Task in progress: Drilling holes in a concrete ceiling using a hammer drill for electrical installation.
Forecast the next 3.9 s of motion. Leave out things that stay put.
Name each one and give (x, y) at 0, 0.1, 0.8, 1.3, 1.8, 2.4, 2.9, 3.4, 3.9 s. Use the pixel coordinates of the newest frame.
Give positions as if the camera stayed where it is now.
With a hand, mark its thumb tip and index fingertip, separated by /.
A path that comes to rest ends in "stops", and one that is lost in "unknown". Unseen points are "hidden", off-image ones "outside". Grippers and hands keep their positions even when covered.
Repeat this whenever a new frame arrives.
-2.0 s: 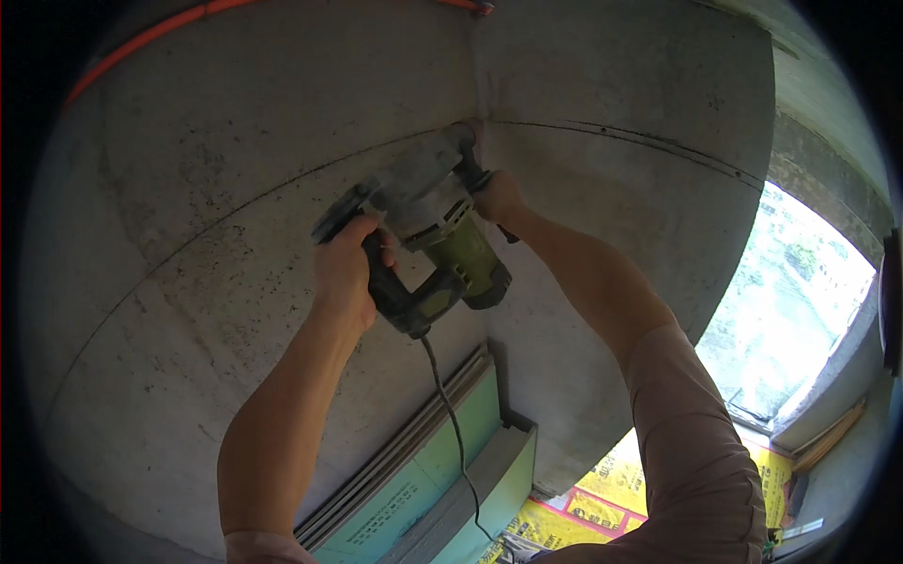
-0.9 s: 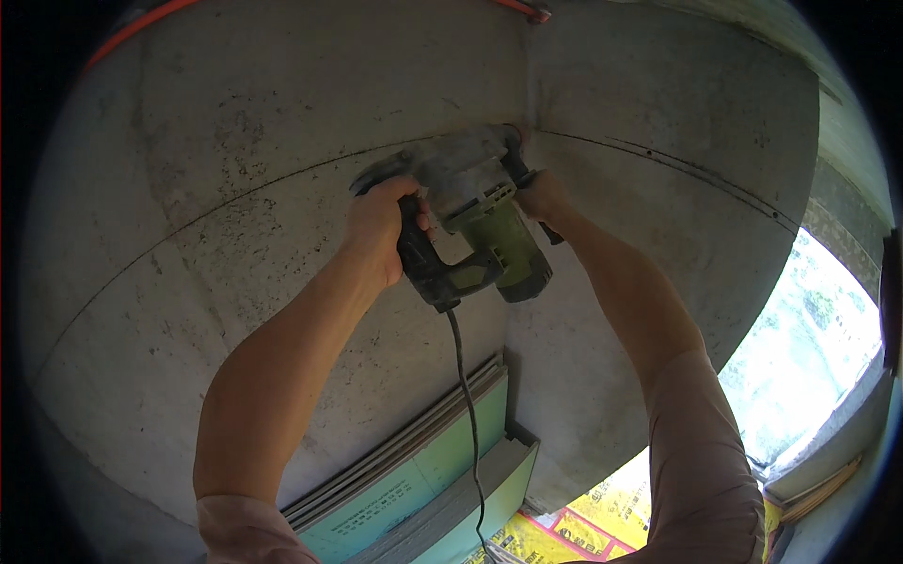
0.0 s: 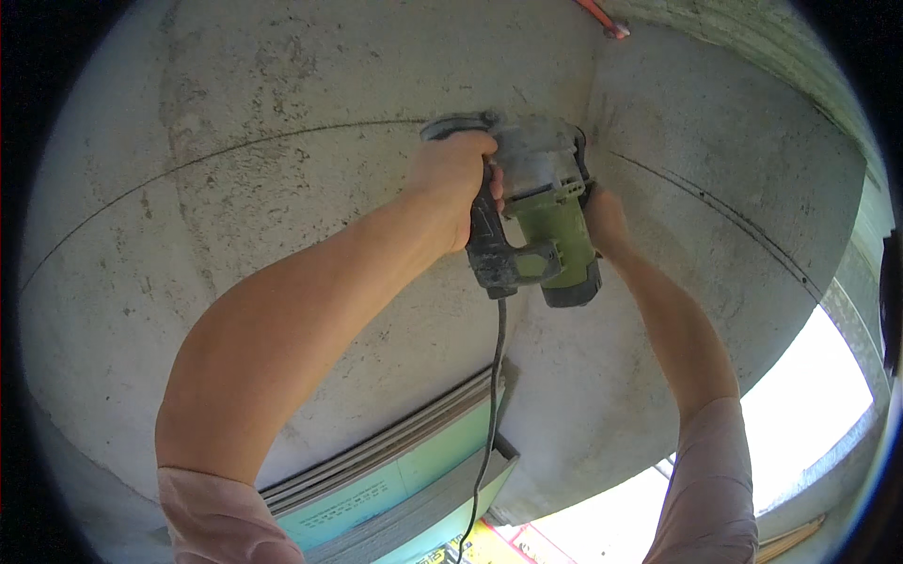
green and gray corded hammer drill: (539, 202) (538, 205) (557, 193) (556, 191) (566, 212) (537, 190) (552, 181) (538, 170) (546, 160)
left hand: (485, 145)/(488, 157) (487, 154)/(489, 164) (507, 143)/(504, 156) (507, 133)/(503, 148) (496, 161)/(503, 175) (513, 135)/(506, 147) (517, 129)/(513, 139) (511, 98)/(515, 114) (482, 117)/(487, 124)
right hand: (575, 203)/(586, 192) (581, 202)/(590, 194) (585, 200)/(592, 189) (589, 188)/(589, 177) (571, 215)/(571, 197) (589, 195)/(589, 185) (587, 196)/(591, 189) (590, 192)/(591, 184) (628, 195)/(619, 169)

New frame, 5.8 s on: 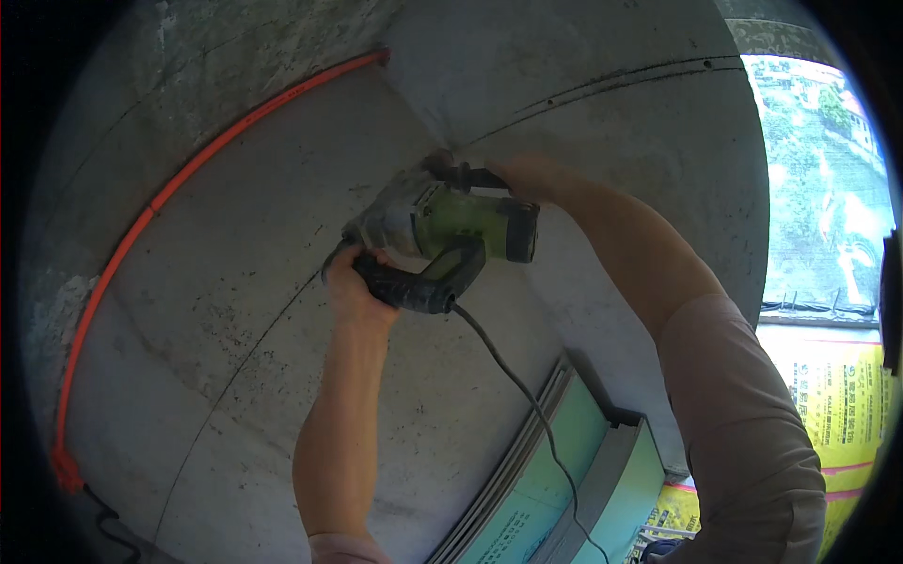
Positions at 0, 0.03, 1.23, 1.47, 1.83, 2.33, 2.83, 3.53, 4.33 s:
green and gray corded hammer drill: (423, 226) (422, 225) (425, 222) (420, 222) (418, 223) (425, 228) (432, 240) (431, 246) (405, 272)
left hand: (357, 243)/(365, 247) (357, 241)/(364, 245) (358, 243)/(368, 247) (356, 243)/(364, 248) (355, 238)/(362, 243) (362, 238)/(369, 243) (370, 246)/(378, 253) (374, 250)/(378, 258) (342, 285)/(348, 292)
right hand: (511, 193)/(497, 176) (510, 192)/(497, 175) (512, 177)/(498, 171) (507, 174)/(493, 167) (511, 181)/(495, 171) (510, 197)/(497, 179) (506, 216)/(498, 199) (502, 222)/(498, 201) (491, 240)/(489, 228)

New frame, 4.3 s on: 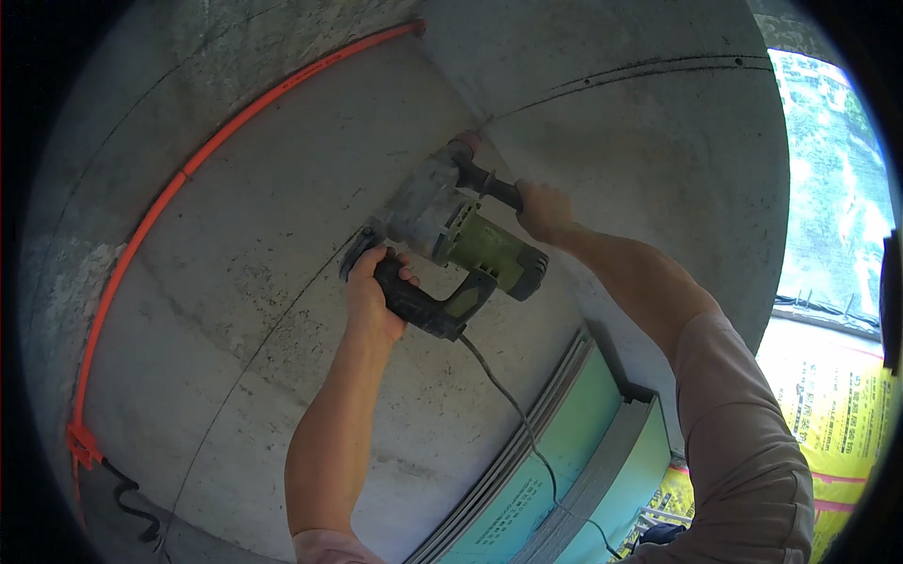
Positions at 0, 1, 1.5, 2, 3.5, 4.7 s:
green and gray corded hammer drill: (443, 235) (463, 199) (452, 219) (577, 423) outside outside
left hand: (384, 246)/(389, 253) (411, 205)/(415, 213) (392, 226)/(397, 233) (564, 463)/(550, 422) outside unknown
right hand: (525, 208)/(523, 197) (542, 177)/(538, 166) (537, 193)/(533, 182) (598, 412)/(596, 414) (570, 559)/(566, 557) outside

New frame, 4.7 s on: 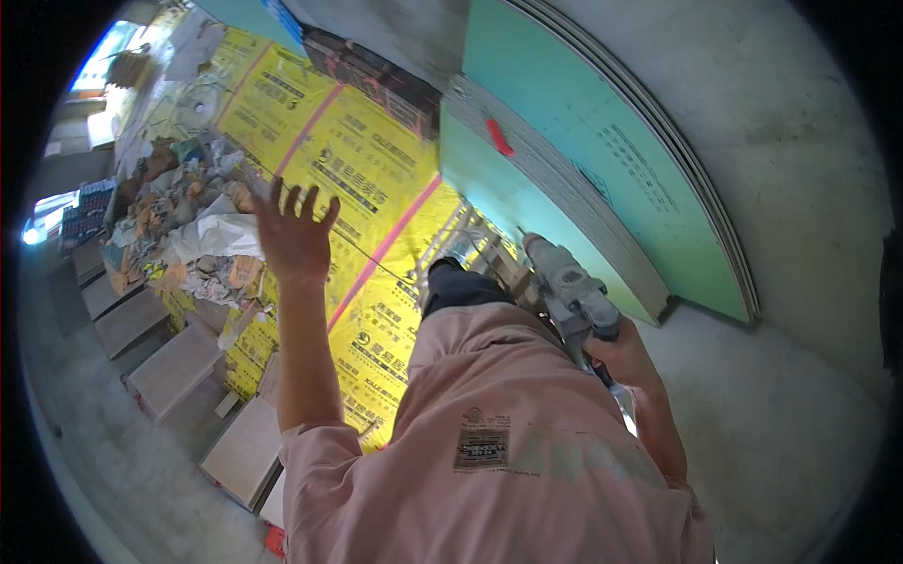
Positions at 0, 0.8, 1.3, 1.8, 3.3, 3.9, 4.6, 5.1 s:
green and gray corded hammer drill: (576, 303) (563, 305) (573, 304) (591, 308) (556, 320) (556, 313) (544, 301) (585, 315)
right hand: (590, 339)/(584, 328) (578, 334)/(571, 319) (577, 332)/(575, 324) (587, 325)/(584, 316) (580, 365)/(571, 347) (556, 369)/(552, 335) (520, 355)/(525, 326) (567, 363)/(572, 327)

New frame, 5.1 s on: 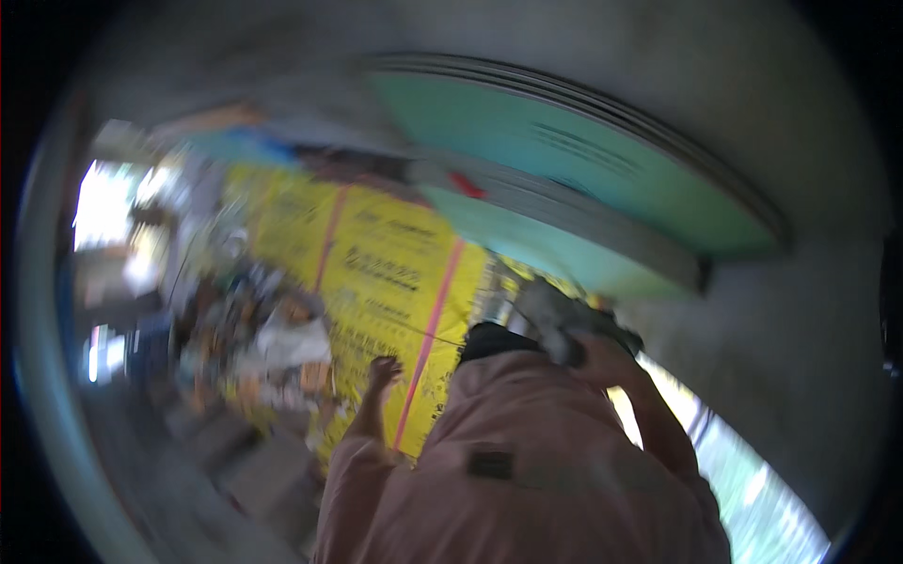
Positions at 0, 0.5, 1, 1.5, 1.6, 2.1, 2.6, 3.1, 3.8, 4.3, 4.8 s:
green and gray corded hammer drill: (562, 317) (615, 330) (613, 279) hidden hidden hidden hidden hidden hidden hidden hidden
left hand: (385, 364)/(386, 362) (475, 373)/(472, 373) (603, 260)/(621, 220) (875, 230)/(867, 231) unknown
right hand: (557, 372)/(555, 334) (632, 355)/(626, 344) (719, 443)/(719, 373) unknown

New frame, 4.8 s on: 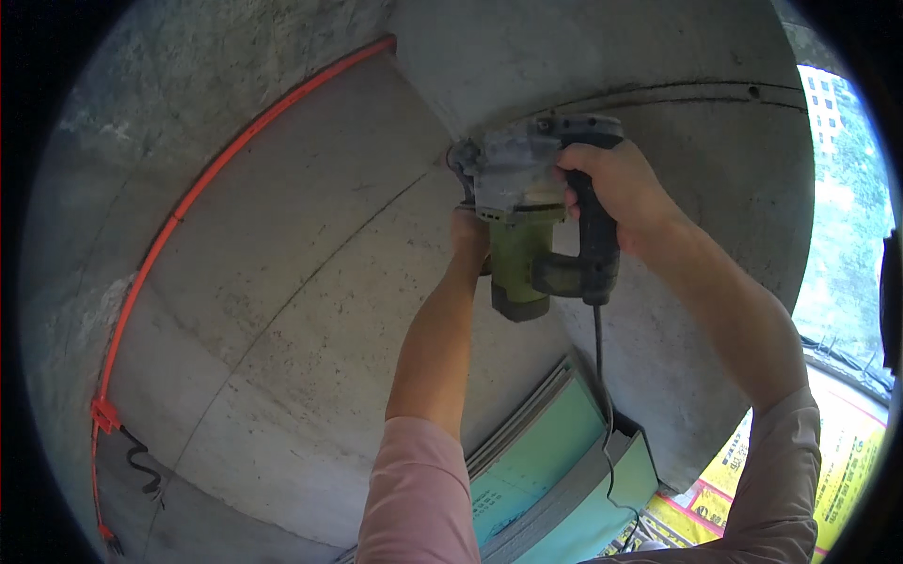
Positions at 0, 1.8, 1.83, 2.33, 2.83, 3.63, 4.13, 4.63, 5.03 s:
green and gray corded hammer drill: (522, 209) (521, 201) (522, 202) (515, 214) (516, 217) (522, 232) (519, 241) (534, 219) (518, 211)
left hand: (484, 211)/(482, 211) (484, 202)/(489, 200) (486, 203)/(490, 200) (478, 216)/(483, 213) (488, 218)/(489, 211) (476, 214)/(483, 206) (499, 227)/(497, 214) (495, 213)/(501, 206) (471, 202)/(487, 195)
right hand: (563, 163)/(565, 178) (554, 131)/(551, 150) (556, 131)/(553, 151) (555, 160)/(554, 179) (547, 160)/(546, 178) (542, 195)/(544, 208) (544, 199)/(539, 204) (570, 164)/(568, 178) (537, 161)/(540, 187)

